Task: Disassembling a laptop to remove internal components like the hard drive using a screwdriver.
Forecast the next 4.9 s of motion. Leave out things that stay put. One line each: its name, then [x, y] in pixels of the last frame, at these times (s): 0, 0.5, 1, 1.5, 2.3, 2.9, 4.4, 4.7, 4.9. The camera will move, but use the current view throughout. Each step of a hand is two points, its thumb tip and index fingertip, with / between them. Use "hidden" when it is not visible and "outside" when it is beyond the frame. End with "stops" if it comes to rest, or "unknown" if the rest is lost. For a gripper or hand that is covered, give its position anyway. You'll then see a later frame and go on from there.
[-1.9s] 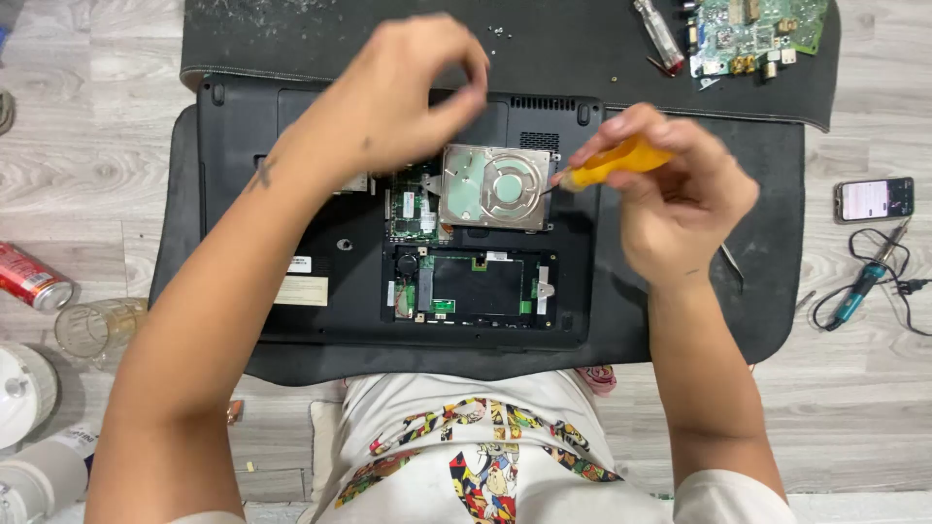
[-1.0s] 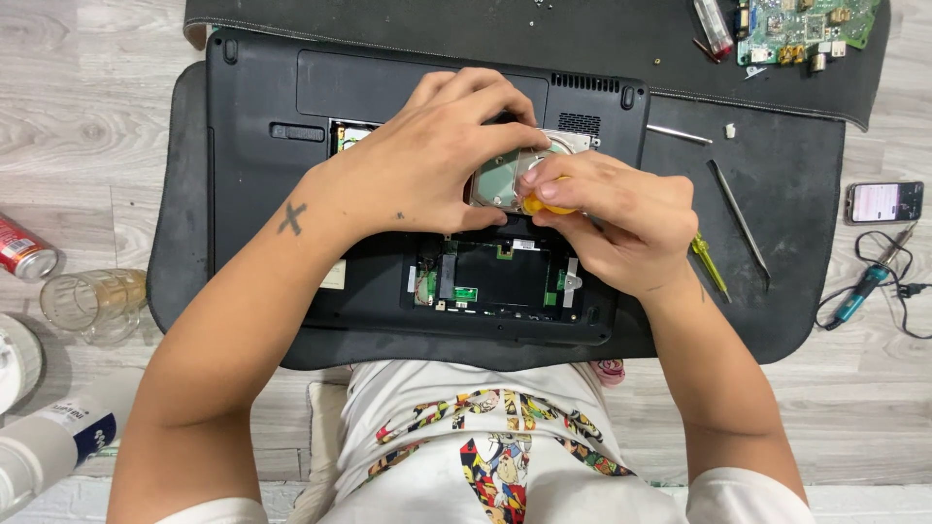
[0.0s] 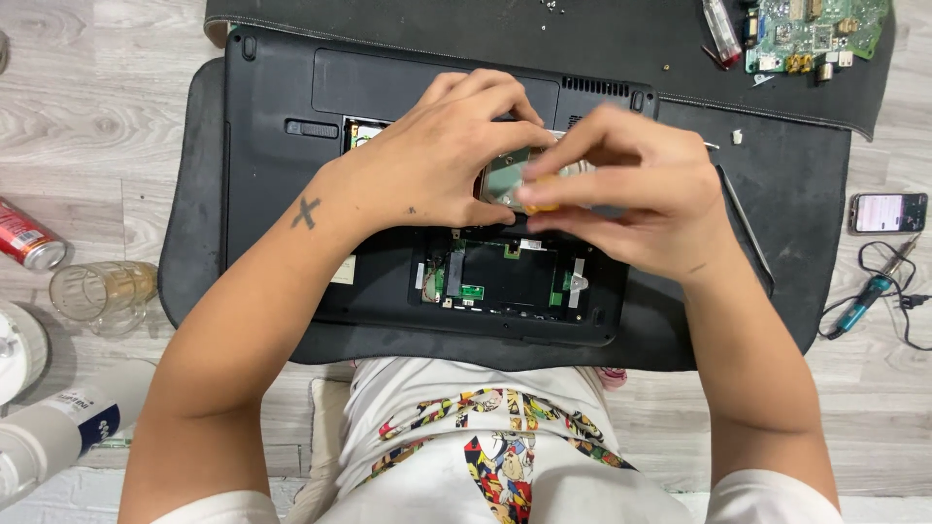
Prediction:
orange-yellow handled screwdriver: [539, 201] [560, 186] [561, 197] [569, 182] [557, 203] [566, 174] [722, 78] [691, 97] [594, 151]
left hand: [510, 223]/[546, 152] [508, 223]/[527, 161] [507, 217]/[523, 199] stops
right hand: [522, 217]/[521, 194] [580, 182]/[548, 160] [546, 220]/[558, 177] [588, 177]/[574, 147] [543, 223]/[546, 192] [547, 184]/[564, 136] [714, 78]/[793, 9] [674, 96]/[743, 33] [577, 155]/[622, 118]

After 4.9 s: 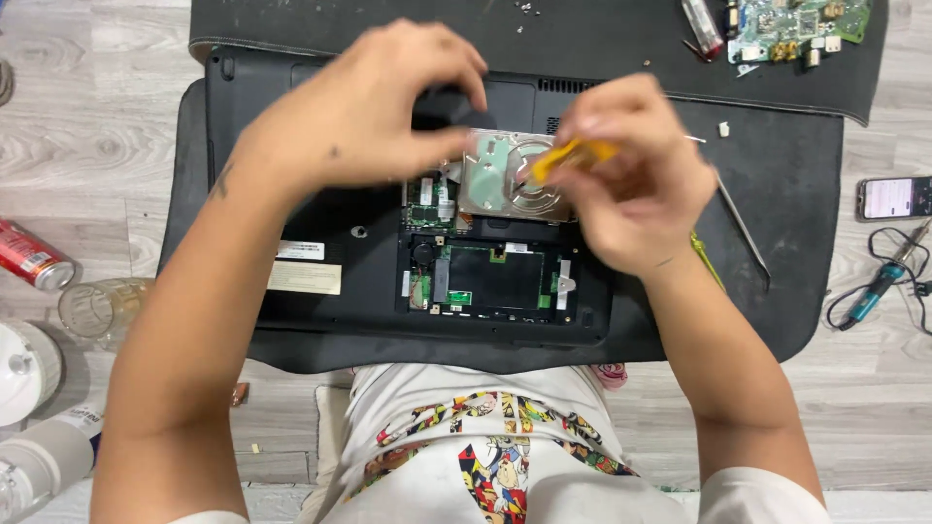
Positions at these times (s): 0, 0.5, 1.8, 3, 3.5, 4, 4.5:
orange-yellow handled screwdriver: [564, 157] [477, 199] [475, 197] [507, 176] [512, 184] [500, 192] [508, 172]
laptop hard drive: [514, 176] [502, 181] [524, 191] [535, 186] stops
silver and green hard drive cover: [514, 176] [502, 179] [531, 194] [541, 186] [543, 181] [540, 185] [534, 187]
left hand: [467, 142]/[479, 109] [465, 222]/[501, 143] [465, 224]/[501, 156] [467, 220]/[477, 206] [475, 219]/[484, 204] [471, 220]/[469, 201] [474, 224]/[473, 206]
right hand: [550, 161]/[588, 125] [460, 196]/[462, 180] [484, 194]/[443, 179] [512, 189]/[497, 124] [515, 193]/[482, 150] [485, 208]/[469, 158] [498, 200]/[506, 100]

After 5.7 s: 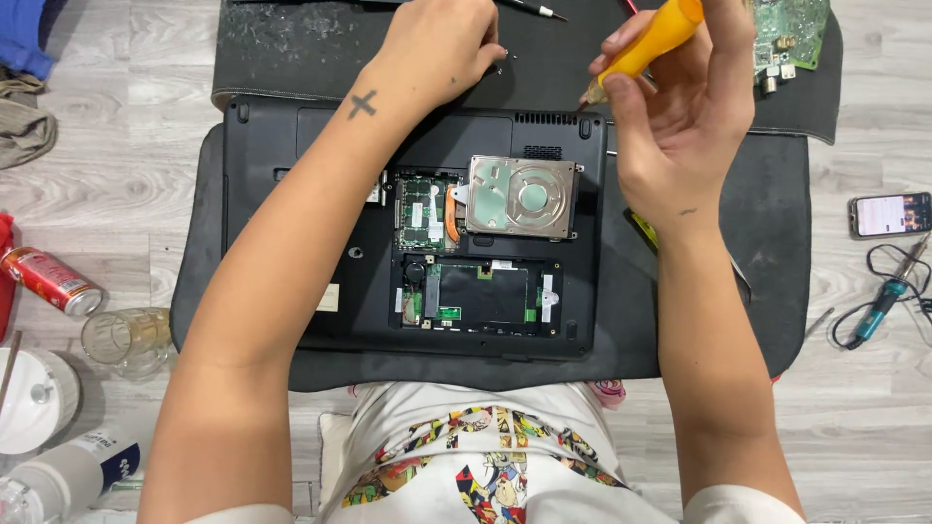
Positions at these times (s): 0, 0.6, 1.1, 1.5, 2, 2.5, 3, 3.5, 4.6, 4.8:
orange-yellow handled screwdriver: [638, 52] [598, 66] [573, 99] [577, 88] [603, 71] [588, 82] [625, 121] [607, 166] stops
laptop hard drive: [521, 198] [521, 198] [519, 201] [518, 204] [518, 204] [519, 203] [518, 204] [507, 156] [520, 143] [524, 172]
silver and green hard drive cover: [521, 198] [521, 198] [519, 201] [518, 204] [517, 204] [518, 203] [517, 204] [509, 153] [692, 14] [713, 5]
small round metal platter clamp: hidden hidden hidden hidden hidden hidden hidden hidden [536, 142] [539, 175]
left hand: [499, 50]/[477, 50] [501, 212]/[507, 138] [493, 239]/[506, 162] [488, 243]/[510, 160] [481, 256]/[490, 167] [483, 253]/[492, 166] [480, 257]/[498, 162] [474, 194]/[484, 119] [502, 206]/[500, 100] [498, 231]/[508, 133]
right hand: [618, 64]/outside [595, 90]/[600, 26] [579, 122]/[568, 55] [583, 113]/[584, 43] [596, 93]/[628, 19] [592, 109]/[593, 29] [620, 139]/[621, 90] [579, 120]/[592, 128] [727, 21]/outside [741, 10]/outside

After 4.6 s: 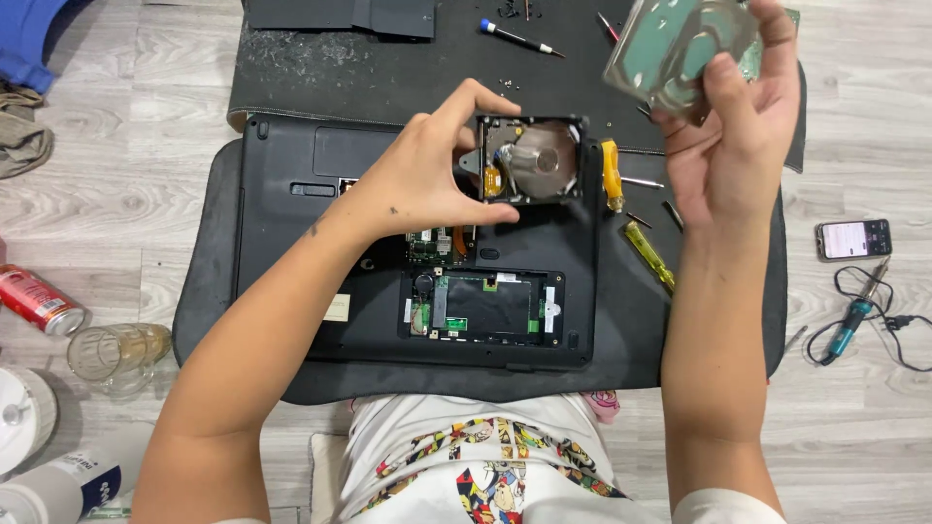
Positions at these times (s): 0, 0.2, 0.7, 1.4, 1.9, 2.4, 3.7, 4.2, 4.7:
orange-yellow handled screwdriver: [612, 178] [612, 178] [612, 178] [612, 178] [628, 159] [653, 202] [597, 93] [563, 103] [550, 107]
laptop hard drive: [532, 160] [534, 187] [536, 215] [532, 216] stops
silver and green hard drive cover: [684, 52] [701, 46] [671, 42] [673, 78] stops
small round metal platter clamp: [545, 160] [547, 190] [546, 215] [541, 217] stops
left hand: [513, 218]/[513, 122] [509, 241]/[519, 152] [508, 261]/[520, 176] [503, 261]/[514, 178] [515, 255]/[528, 167] [497, 259]/[518, 175] [511, 158]/[522, 152] [507, 152]/[522, 150] [502, 145]/[507, 127]
right hand: [713, 59]/[751, 12] [724, 52]/[768, 1] [697, 50]/[737, 45] [636, 133]/[636, 120] [620, 172]/[625, 152] [634, 220]/[656, 213] [594, 112]/[603, 88] [575, 120]/[600, 72] [546, 121]/[594, 35]

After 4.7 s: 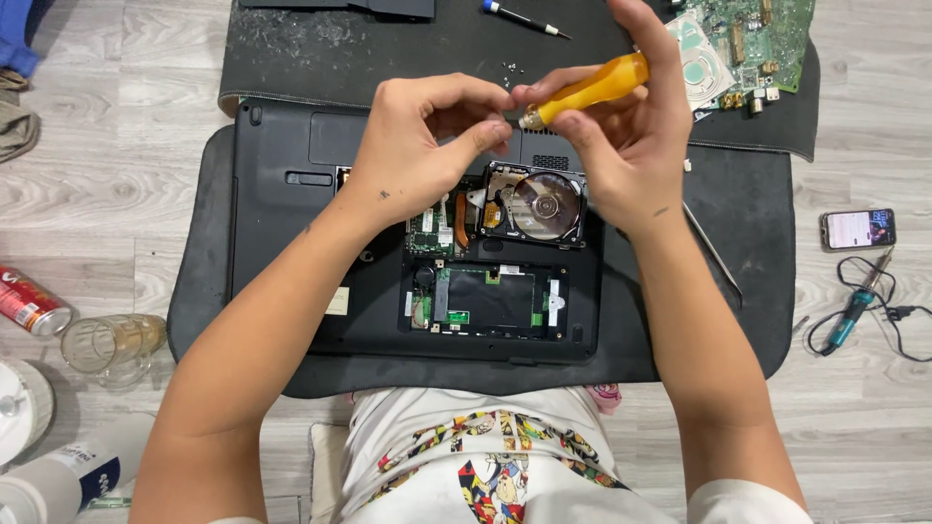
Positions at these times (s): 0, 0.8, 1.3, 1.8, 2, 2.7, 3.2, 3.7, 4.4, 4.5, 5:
orange-yellow handled screwdriver: [580, 95] [581, 139] [568, 176] [569, 174] [568, 176] [564, 189] [570, 182] [569, 188] [557, 186] [562, 185] [576, 173]
left hand: [509, 134]/[515, 115] [536, 168]/[520, 154] [516, 257]/[534, 171] [518, 258]/[531, 171] [518, 259]/[531, 171] [515, 255]/[534, 196] [513, 250]/[539, 206] [515, 247]/[527, 206] [518, 250]/[530, 205] [517, 250]/[532, 203] [553, 205]/[575, 157]
right hand: [556, 108]/[611, 16] [562, 149]/[576, 101] [554, 193]/[549, 150] [552, 195]/[549, 152] [550, 198]/[549, 156] [540, 200]/[545, 167] [565, 186]/[544, 159] [544, 194]/[547, 162] [552, 196]/[560, 141] [580, 191]/[556, 162] [589, 176]/[561, 147]

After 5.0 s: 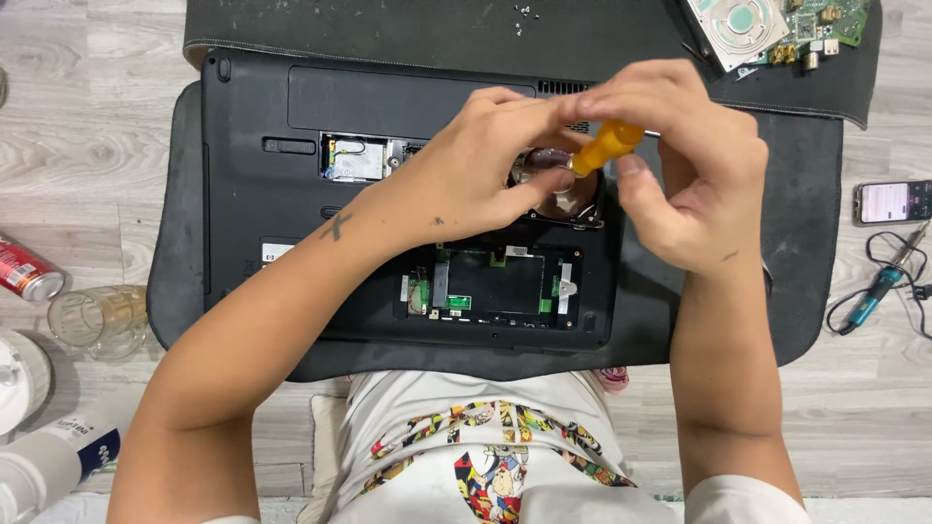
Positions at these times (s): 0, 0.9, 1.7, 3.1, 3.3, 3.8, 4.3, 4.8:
orange-yellow handled screwdriver: [603, 150] [606, 148] [631, 125] [761, 65] [760, 66] [768, 60] stops
small round metal platter clamp: [564, 186] [564, 186] [564, 186] [557, 186] [558, 184] [500, 55] [468, 11] [475, 9]
left hand: [568, 181]/[597, 124] [553, 173]/[602, 109] [588, 178]/[586, 109] [554, 194]/[551, 171] [554, 192]/[553, 171] [504, 77]/[493, 49] [462, 20]/[461, 5] [541, 174]/[555, 137]
right hand: [617, 152]/[583, 113] [614, 144]/[600, 104] [587, 150]/[625, 47] [706, 56]/outside [707, 57]/outside [710, 59]/outside [706, 57]/outside [709, 47]/outside

